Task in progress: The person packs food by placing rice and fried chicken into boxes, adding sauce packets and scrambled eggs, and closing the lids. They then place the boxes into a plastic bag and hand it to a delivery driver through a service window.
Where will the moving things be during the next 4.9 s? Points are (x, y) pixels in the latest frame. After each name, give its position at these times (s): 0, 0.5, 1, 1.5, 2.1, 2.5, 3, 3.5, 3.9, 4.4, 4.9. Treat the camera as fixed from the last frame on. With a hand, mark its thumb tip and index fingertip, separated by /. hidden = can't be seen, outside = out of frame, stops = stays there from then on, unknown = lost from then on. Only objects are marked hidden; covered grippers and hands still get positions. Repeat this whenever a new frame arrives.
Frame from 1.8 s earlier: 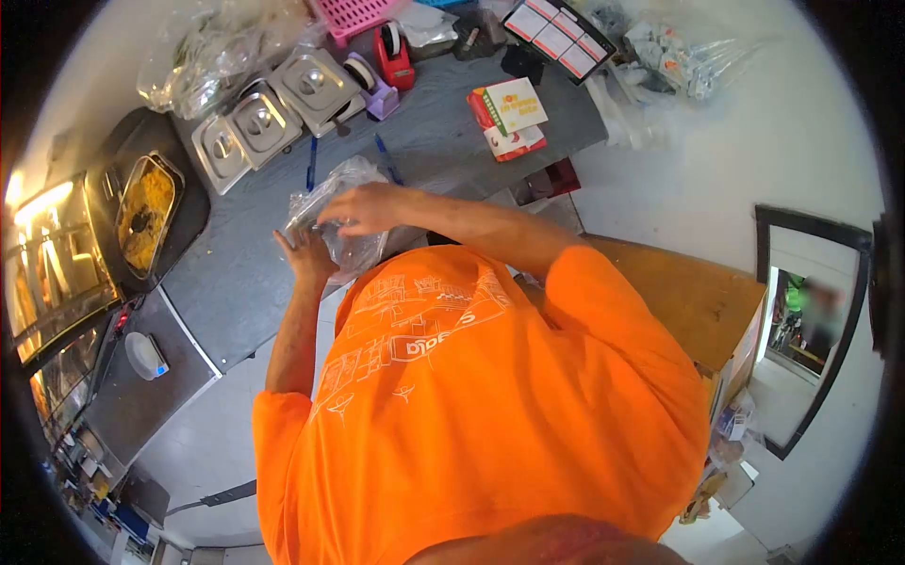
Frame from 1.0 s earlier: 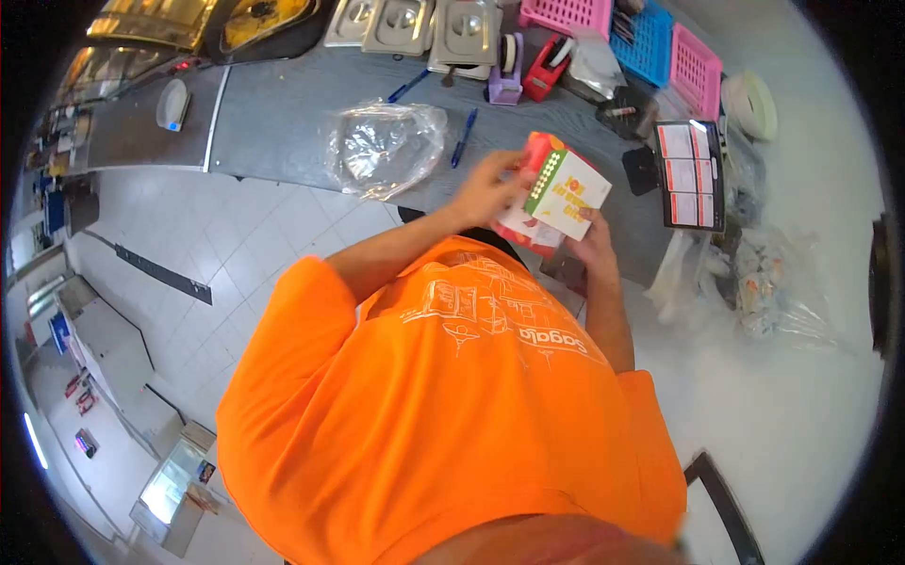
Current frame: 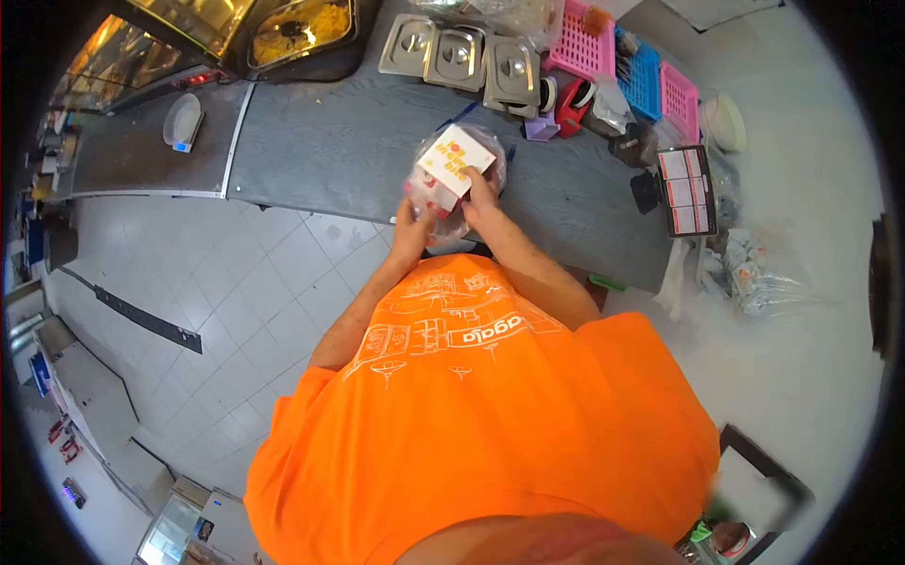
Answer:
clear plastic bag: (455, 186) (443, 166) (477, 145) (492, 141) (490, 146) (487, 159) (482, 162) (501, 167) (478, 167) (521, 166) (645, 162)
stack of red and white food boxes: (451, 168) (454, 173) (454, 173) (454, 173) (454, 173) (454, 173) (454, 173) (454, 173) (454, 173) (495, 174) (577, 153)
small clear plastic packet: hidden hidden (612, 90) (603, 106) (639, 105) (407, 143) hidden hidden hidden hidden hidden
left hand: (417, 196)/(414, 195) (379, 170)/(376, 162) (409, 172)/(392, 146) (415, 161)/(397, 142) (398, 165)/(382, 141) (403, 181)/(391, 156) (376, 188)/(369, 161) (388, 190)/(349, 144) (463, 171)/(464, 156) (480, 125)/(490, 113) (631, 90)/(621, 73)
right hand: (467, 170)/(485, 160) (496, 135)/(514, 141) (623, 95)/(632, 93) (610, 112)/(616, 108) (651, 101)/(653, 100) (445, 158)/(444, 154) (400, 202)/(392, 189) (557, 150)/(561, 116) (452, 184)/(462, 154) (500, 193)/(522, 164) (640, 181)/(629, 157)

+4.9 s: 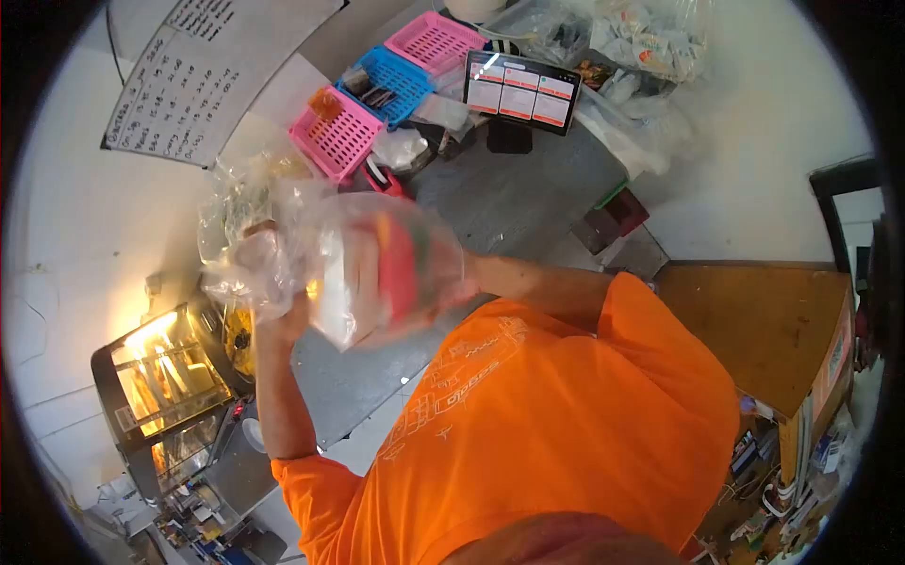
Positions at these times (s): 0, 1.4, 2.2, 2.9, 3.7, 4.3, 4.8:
clear plastic bag: (361, 268) (404, 335) (386, 344) (417, 369) (647, 476) (664, 456) (661, 451)
stack of red and white food boxes: (379, 268) (417, 336) (400, 339) (420, 357) (635, 456) (639, 440) (636, 434)
left hand: (287, 272)/(285, 252) (393, 341)/(382, 338) (371, 343)/(367, 331) (407, 353)/(403, 336) (652, 462)/(657, 454) (659, 447)/(661, 439) (648, 445)/(649, 434)
right hand: (413, 234)/(405, 210) (428, 133)/(429, 133) (427, 114)/(432, 112) (512, 272)/(509, 269) (654, 514)/(657, 511) (762, 537)/(765, 529) unknown

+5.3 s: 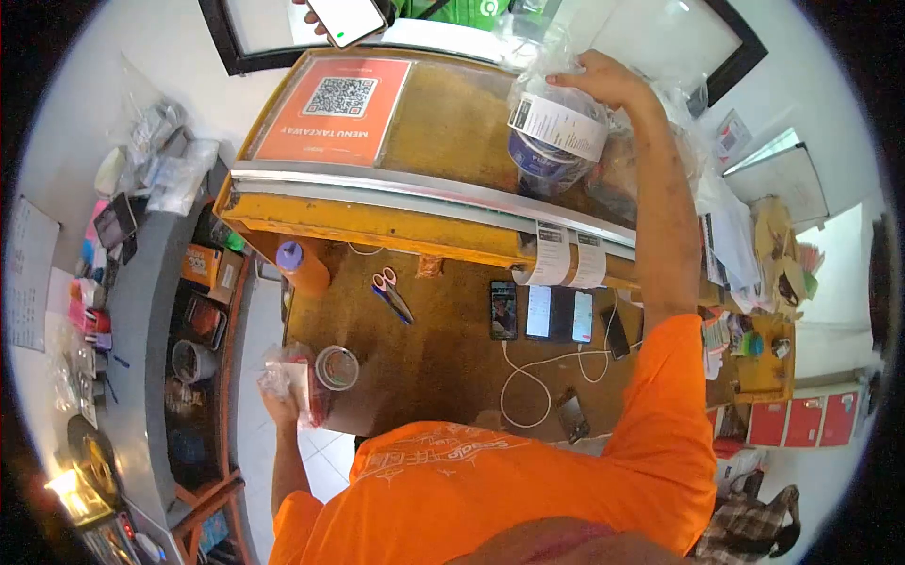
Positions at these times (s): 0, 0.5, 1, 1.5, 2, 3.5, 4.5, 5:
clear plastic bag: (294, 383) (288, 382) (294, 385) (292, 396) (289, 403) (290, 399) (293, 398) (292, 385)
stack of red and white food boxes: (301, 386) (291, 385) (294, 386) (289, 391) (287, 402) (290, 396) (294, 401) (297, 389)
bagged blue food bowl with receipt: (554, 131) (449, 54) (475, 13) stops
left hand: (286, 384)/(280, 374) (292, 385)/(284, 373) (291, 397)/(293, 390) (279, 408)/(279, 403) (272, 406)/(275, 397) (280, 401)/(288, 392) (289, 403)/(284, 384) (291, 390)/(281, 372)
right hand: (553, 80)/(577, 67) (445, 1)/(459, 11) (266, 208)/(263, 183) (298, 389)/(297, 390) (294, 396)/(295, 390) (293, 401)/(297, 386) (287, 382)/(287, 375) (204, 190)/(205, 168)

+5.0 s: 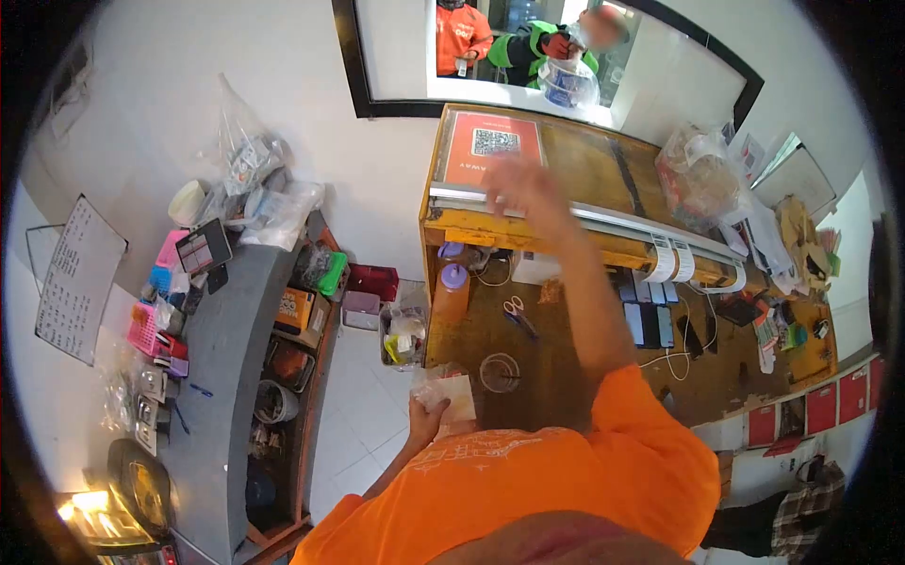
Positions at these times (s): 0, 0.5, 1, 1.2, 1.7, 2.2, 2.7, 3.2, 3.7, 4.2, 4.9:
long white paper receipt: hidden hidden hidden (458, 66) (486, 86) (449, 113) (491, 146) (276, 199) (164, 364) (145, 394) (151, 367)
left hand: (448, 402)/(431, 389) (509, 392)/(503, 336) (515, 360)/(512, 324) (516, 350)/(510, 312) (425, 384)/(398, 367) (393, 406)/(358, 391) (263, 473)/(245, 462) (225, 347)/(245, 332) (146, 364)/(151, 356) (153, 392)/(160, 387) (172, 375)/(181, 373)
right hand: (503, 179)/(487, 166) (513, 96)/(507, 105) (504, 100)/(502, 109) (497, 100)/(494, 110) (504, 75)/(508, 88) (444, 102)/(439, 98) (484, 137)/(499, 128) (286, 210)/(266, 200) (197, 339)/(196, 346) (171, 364)/(175, 364) (148, 355)/(147, 351)

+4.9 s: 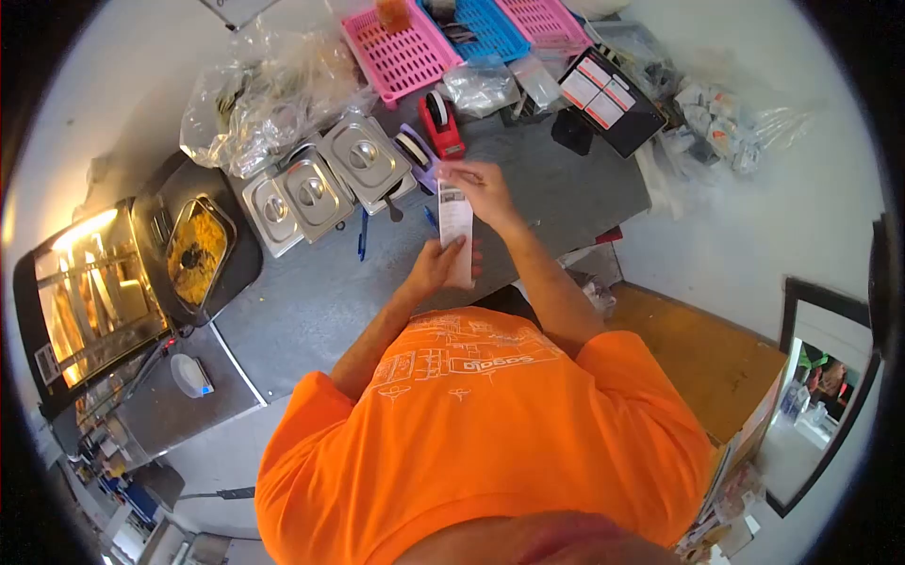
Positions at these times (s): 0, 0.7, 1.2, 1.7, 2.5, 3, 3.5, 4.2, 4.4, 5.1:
long white paper receipt: (455, 226) (383, 207) (461, 148) (497, 146) (449, 186) (442, 203) (465, 185) (547, 230) (584, 276) (639, 482)
left hand: (461, 240)/(472, 243) (369, 194)/(379, 177) (445, 138)/(449, 124) (467, 140)/(464, 129) (429, 177)/(439, 163) (426, 192)/(431, 180) (442, 177)/(446, 169) (529, 211)/(540, 205) (563, 226)/(576, 222) (653, 433)/(648, 432)
right hand: (446, 174)/(441, 156) (462, 182)/(463, 185) (541, 182)/(541, 173) (620, 114)/(647, 99) (566, 162)/(580, 145) (632, 136)/(638, 137) (624, 139)/(629, 138) (554, 295)/(546, 282) (584, 323)/(577, 316) (599, 501)/(607, 499)

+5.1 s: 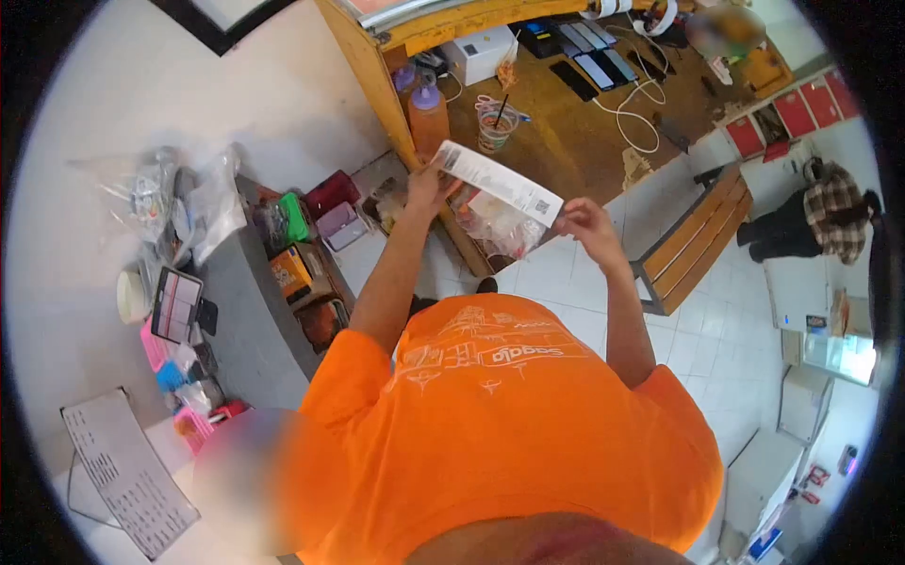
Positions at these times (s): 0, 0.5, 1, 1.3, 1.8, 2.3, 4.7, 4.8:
clear plastic bag: (499, 226) (503, 215) (510, 234) (415, 199) (373, 44) outside hidden hidden
stack of red and white food boxes: (501, 226) (505, 210) (511, 228) (415, 192) (373, 44) outside hidden hidden
long white paper receipt: (498, 182) (543, 259) (502, 222) (399, 162) outside outside hidden hidden
blue pen: (278, 421) (278, 421) (278, 421) (278, 421) (278, 421) (278, 421) (278, 421) (271, 441)
left hand: (440, 157)/(447, 161) (476, 188)/(474, 191) (466, 229)/(482, 235) (344, 195)/(367, 183) (194, 240)/(218, 225) (187, 195)/(204, 180) unknown
right hand: (560, 235)/(561, 215) (537, 241)/(540, 234) (542, 225)/(529, 225) (489, 167)/(469, 170) (409, 77)/(403, 83) outside unknown

